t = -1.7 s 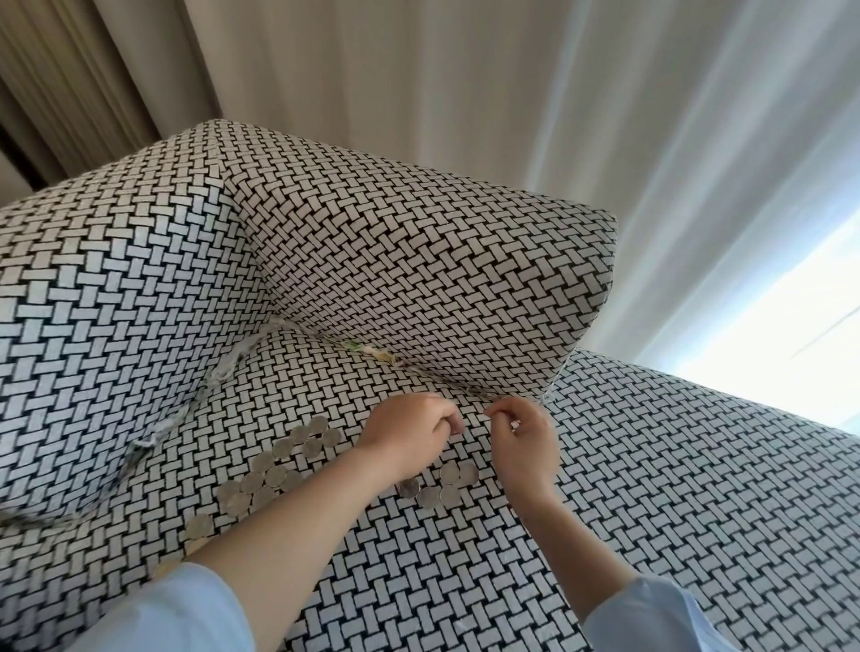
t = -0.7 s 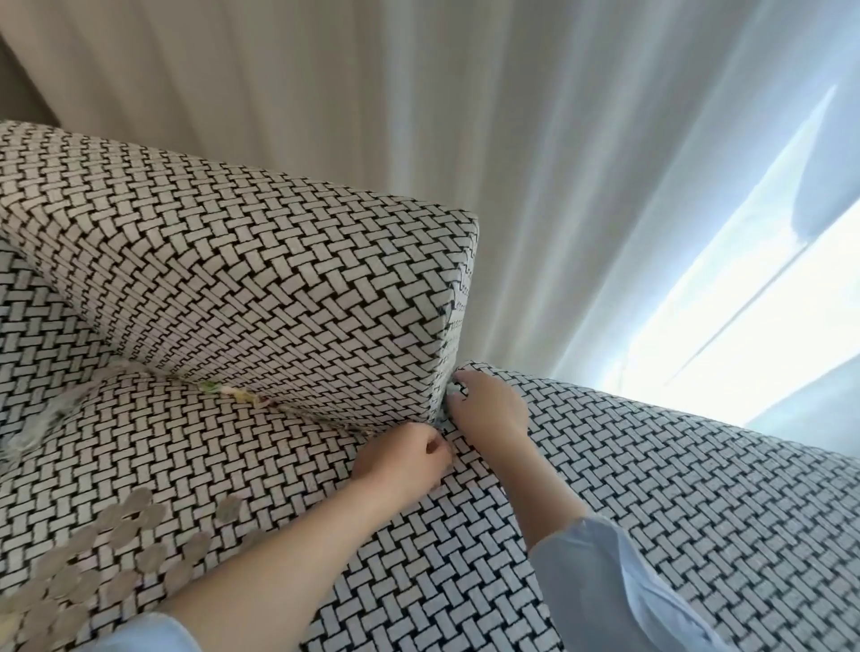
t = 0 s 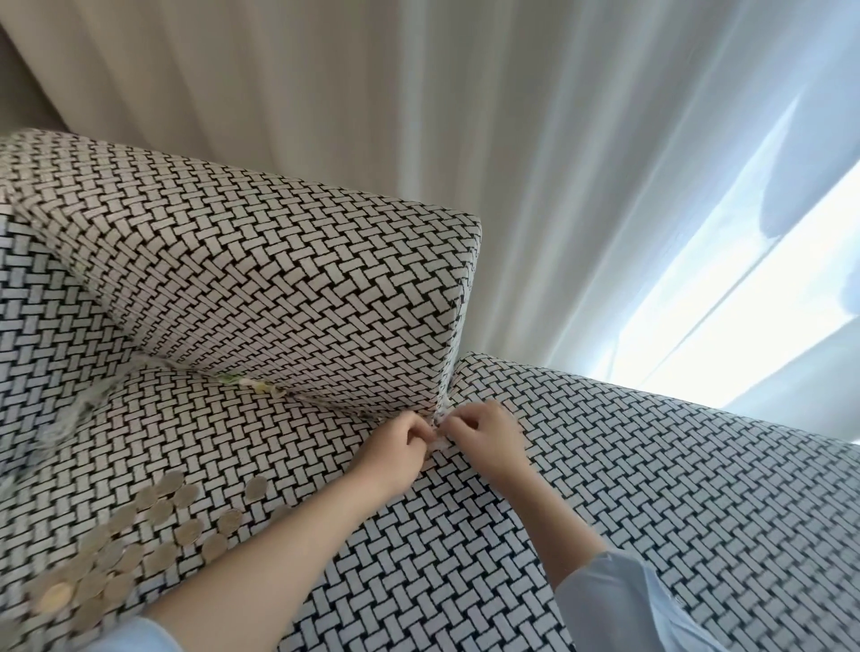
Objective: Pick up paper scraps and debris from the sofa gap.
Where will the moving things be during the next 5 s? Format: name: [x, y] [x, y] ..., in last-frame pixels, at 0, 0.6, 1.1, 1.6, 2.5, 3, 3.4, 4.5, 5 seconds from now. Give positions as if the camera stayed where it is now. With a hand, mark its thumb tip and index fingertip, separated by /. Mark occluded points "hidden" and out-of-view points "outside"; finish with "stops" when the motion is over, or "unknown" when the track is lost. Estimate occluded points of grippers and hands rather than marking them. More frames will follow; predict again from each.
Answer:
small forked white tissue scrap: hidden hidden [451, 403] [379, 597] stops
looped white tissue strip: hidden hidden hidden [433, 486] [426, 516] stops
long thick white tissue strip: hidden hidden hidden hidden hidden hidden hidden [437, 510] [451, 531]
left hand: [418, 433]/[436, 437] [423, 438]/[434, 411] [425, 440]/[428, 410] [447, 432]/[444, 441] [453, 429]/[458, 399] [451, 428]/[452, 401] [442, 427]/[444, 404] [456, 443]/[452, 430] [443, 431]/[449, 454]
right hand: [444, 420]/[446, 444] [449, 398]/[448, 411] [465, 397]/[457, 411] [470, 392]/[467, 405] [457, 368]/[456, 363] [459, 370]/[452, 380] [458, 370]/[453, 372] [463, 424]/[459, 426] [438, 403]/[445, 356]

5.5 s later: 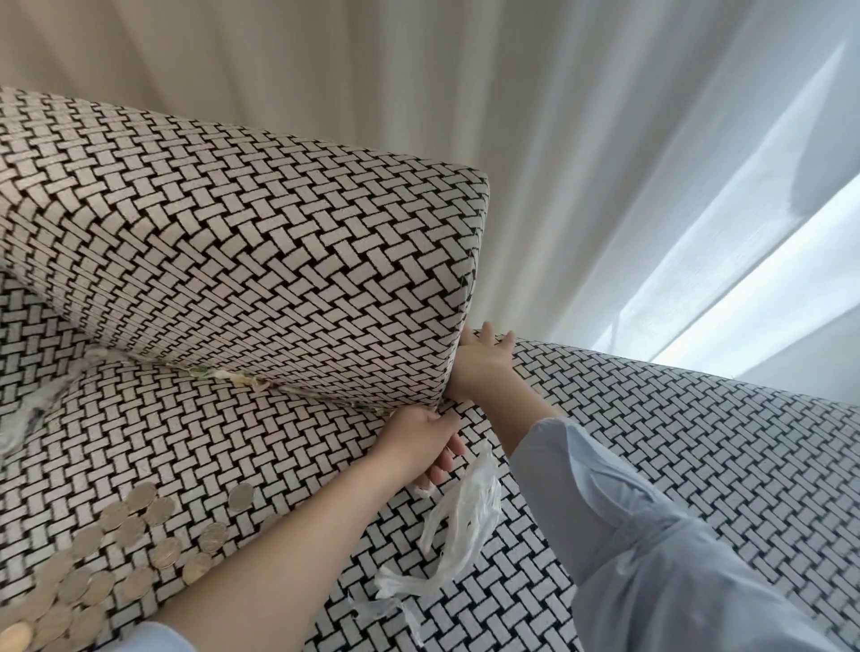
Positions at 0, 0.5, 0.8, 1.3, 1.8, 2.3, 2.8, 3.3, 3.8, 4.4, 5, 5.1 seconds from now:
left hand: [449, 425]/[457, 452] [446, 401]/[457, 443] [445, 392]/[454, 444] [446, 393]/[456, 444] [440, 393]/[448, 443] [436, 394]/[440, 445] [432, 397]/[437, 441] [432, 395]/[436, 435] [388, 400]/[409, 416] [406, 419]/[400, 401] [394, 414]/[404, 429] [393, 412]/[403, 429]
right hand: [441, 382]/[439, 326] [440, 355]/[447, 328] [432, 366]/[443, 312] [437, 374]/[445, 321] [440, 366]/[443, 344] [463, 433]/[450, 424] [436, 395]/[431, 342] [451, 381]/[435, 345] [423, 402]/[426, 374] [427, 404]/[424, 413] [413, 404]/[443, 353] [412, 406]/[441, 353]

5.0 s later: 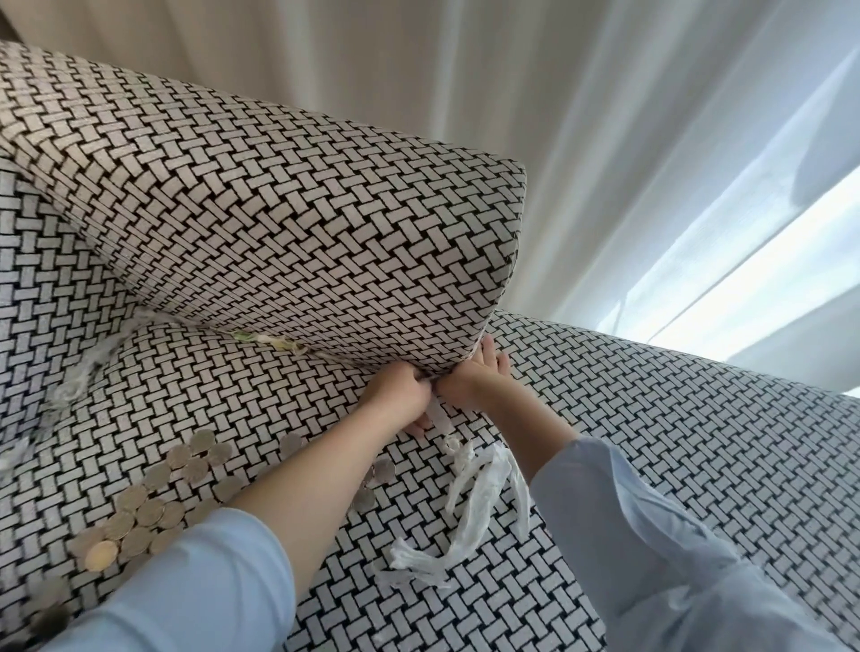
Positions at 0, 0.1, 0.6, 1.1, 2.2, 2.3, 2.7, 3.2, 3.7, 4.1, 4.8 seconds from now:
long twisted white tissue strip: [442, 421] [438, 419] [436, 417] [438, 423] [434, 415] [434, 412] [424, 552] stops
plastic wrapper with blue and yellow label: hidden hidden hidden hidden hidden hidden [487, 446] [427, 444] stops
white paper slip with writing: hidden hidden hidden hidden hidden hidden hidden hidden hidden [399, 373] [394, 451]
left hand: [421, 380]/[431, 394] [421, 378]/[430, 393] [428, 374]/[437, 386] [440, 368]/[439, 382] [419, 373]/[427, 388] [422, 381]/[426, 393] [414, 404]/[425, 430] [381, 377]/[387, 365] [382, 361]/[388, 358] [370, 380]/[378, 354] [356, 389]/[368, 349]
right hand: [437, 373]/[464, 328] [436, 374]/[462, 328] [437, 374]/[442, 386] [439, 371]/[436, 395] [408, 425]/[423, 408] [417, 427]/[419, 404] [491, 400]/[464, 406] [417, 388]/[418, 400] [414, 364]/[418, 398] [409, 366]/[402, 385] [399, 387]/[391, 389]

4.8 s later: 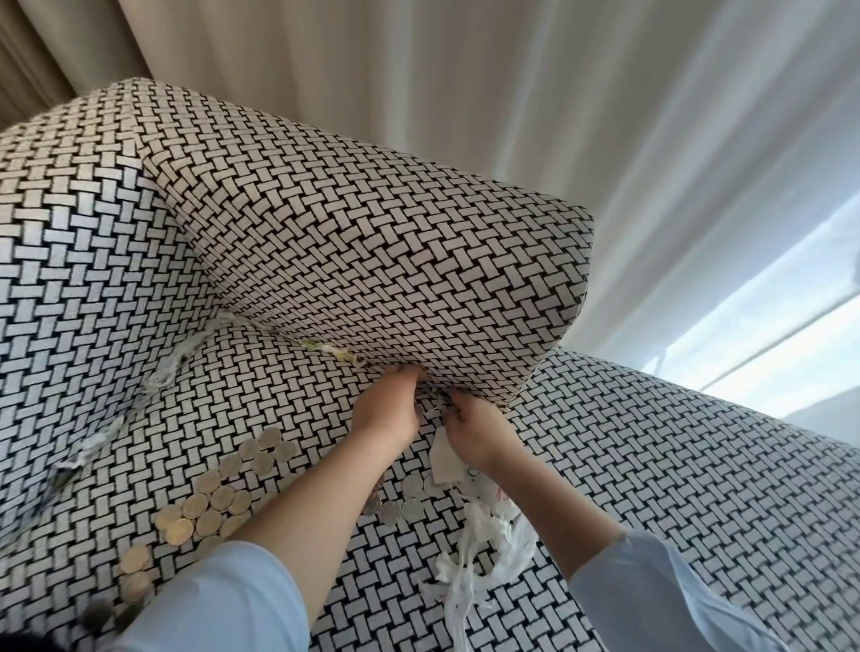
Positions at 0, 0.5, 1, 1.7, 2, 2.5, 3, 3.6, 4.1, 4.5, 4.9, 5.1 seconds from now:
small crumpled white tissue piece: hidden hidden [428, 388] [418, 410] [398, 442] [429, 524] stops
small square white paper scrap: hidden hidden hidden hidden hidden hidden hidden hidden hidden [390, 435] [388, 518] [388, 518]
left hand: [409, 404]/[423, 368] [396, 384]/[413, 362] [399, 384]/[406, 362] [381, 399]/[415, 407] [365, 405]/[395, 417] [383, 388]/[395, 365] [384, 377]/[390, 368] [391, 381]/[403, 364] [381, 392]/[400, 368] [361, 416]/[398, 415] [348, 417]/[377, 430] [360, 404]/[382, 385]
right hand: [450, 407]/[441, 408] [421, 388]/[425, 403] [419, 389]/[411, 385] [419, 392]/[410, 399] [407, 426]/[414, 451] [431, 400]/[432, 408] [399, 380]/[404, 397] [410, 381]/[412, 406] [407, 380]/[396, 378] [392, 426]/[388, 429] [420, 390]/[406, 396] [414, 401]/[409, 406]

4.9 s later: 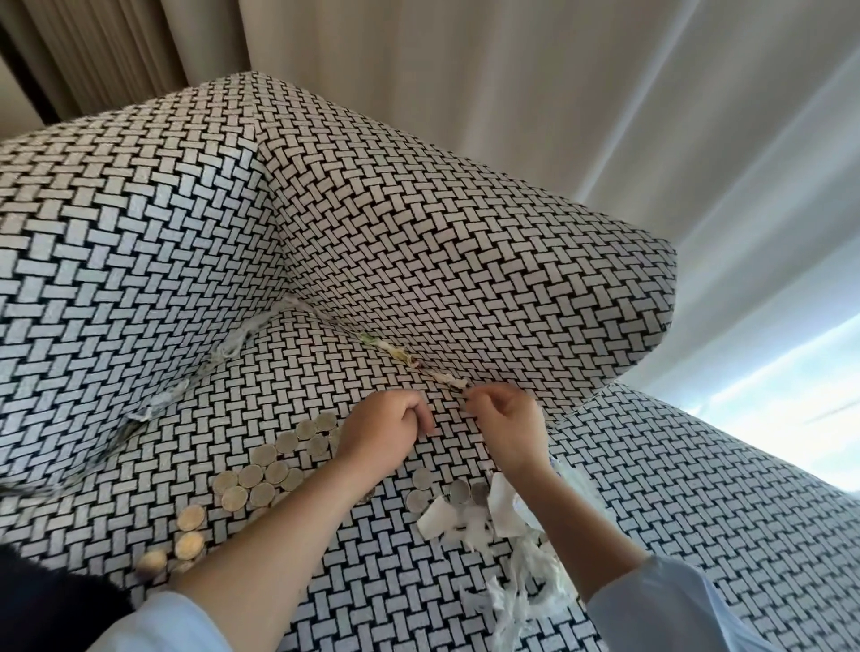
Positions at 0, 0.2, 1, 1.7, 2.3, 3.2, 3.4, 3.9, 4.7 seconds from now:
large crumpled white tissue: [445, 379] [445, 379] [442, 378] [402, 387] [370, 524] stops
multicolored printed wrapper: [388, 350] [388, 350] [388, 350] [388, 350] [388, 350] [400, 360] [393, 362] [415, 417] [391, 425]
left hand: [403, 413]/[432, 430] [414, 403]/[437, 388] [415, 384]/[426, 352] [392, 390]/[416, 404] [383, 387]/[400, 410] [395, 378]/[404, 341] [394, 378]/[403, 379] [403, 401]/[406, 412] [379, 378]/[370, 396]
right hand: [477, 398]/[463, 402] [465, 408]/[459, 413] [452, 372]/[448, 400] [409, 415]/[422, 445] [414, 373]/[408, 347] [416, 351]/[407, 352] [405, 338]/[397, 338] [417, 398]/[410, 383] [396, 404]/[396, 415]

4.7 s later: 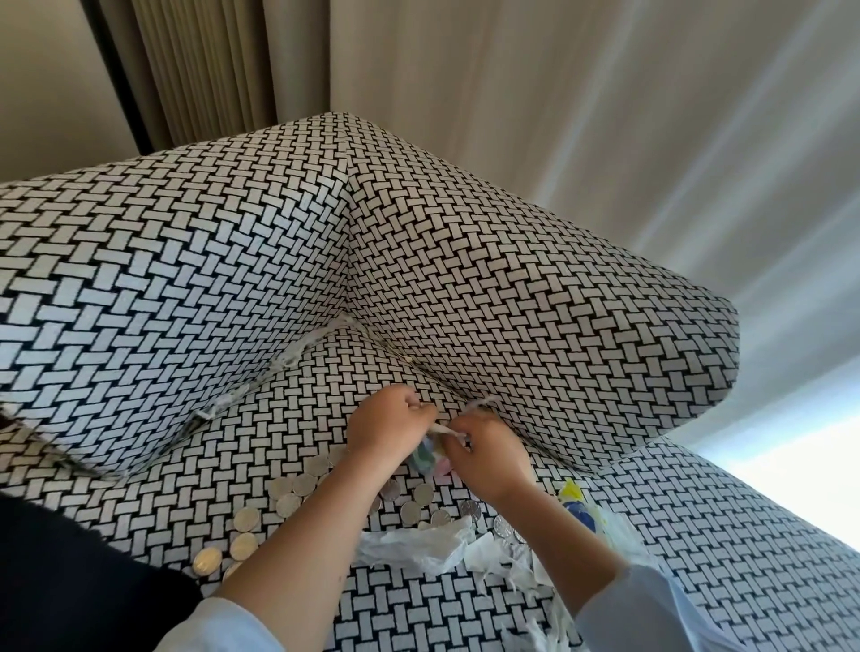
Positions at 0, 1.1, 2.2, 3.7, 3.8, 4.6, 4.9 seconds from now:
multicolored printed wrapper: [433, 450] [406, 502] stops
left hand: [431, 403]/[420, 420] [456, 416]/[464, 382] [443, 392]/[457, 374] [416, 411]/[453, 396] [424, 408]/[453, 394] [436, 376]/[429, 372] [434, 377]/[435, 368]
right hand: [445, 430]/[442, 441] [485, 417]/[483, 425] [468, 400]/[464, 422] [467, 417]/[466, 452] [485, 408]/[472, 426] [458, 403]/[447, 384] [460, 403]/[449, 375]

